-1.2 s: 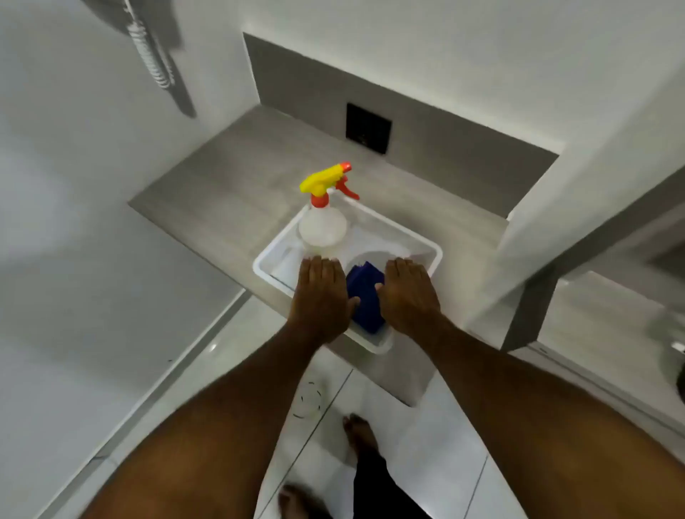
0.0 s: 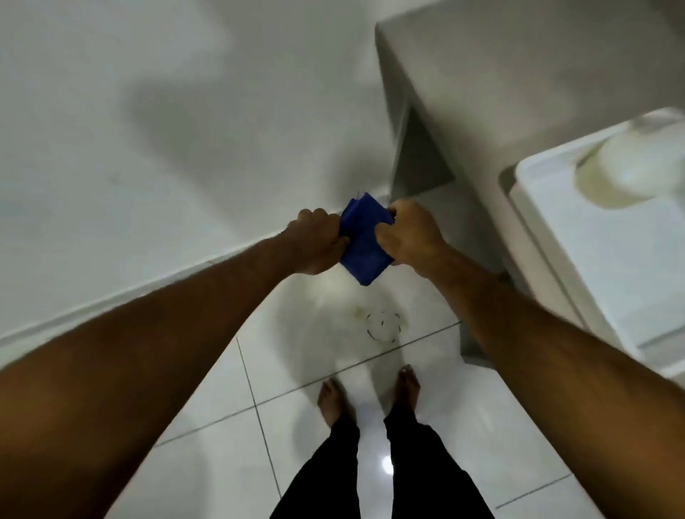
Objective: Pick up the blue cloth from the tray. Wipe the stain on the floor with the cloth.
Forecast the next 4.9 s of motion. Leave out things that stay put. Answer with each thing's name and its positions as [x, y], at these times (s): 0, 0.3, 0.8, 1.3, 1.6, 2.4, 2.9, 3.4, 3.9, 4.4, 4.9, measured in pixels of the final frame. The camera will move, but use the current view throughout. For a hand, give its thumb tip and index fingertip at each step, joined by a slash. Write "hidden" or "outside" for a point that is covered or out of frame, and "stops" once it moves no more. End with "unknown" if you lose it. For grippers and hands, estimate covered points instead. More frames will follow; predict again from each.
folded blue cloth: [365, 239] [366, 309] [392, 334] [396, 318] [404, 318] [383, 314] [364, 303] [358, 303] [356, 294] [412, 310] [361, 347]
left hand: [342, 236]/[329, 245] [352, 315]/[342, 309] [344, 358]/[335, 321] [341, 353]/[328, 311] [342, 353]/[328, 310] [341, 352]/[328, 311] [339, 353]/[327, 311] [340, 352]/[327, 311] [340, 353]/[326, 311] [341, 352]/[327, 312] [341, 352]/[327, 317]
right hand: [380, 231]/[379, 222] [378, 308]/[377, 299] [398, 331]/[398, 322] [383, 325]/[391, 311] [397, 326]/[401, 310] [379, 326]/[373, 310] [357, 318]/[354, 299] [347, 315]/[348, 297] [345, 307]/[347, 289] [396, 312]/[410, 304] [366, 349]/[374, 337]

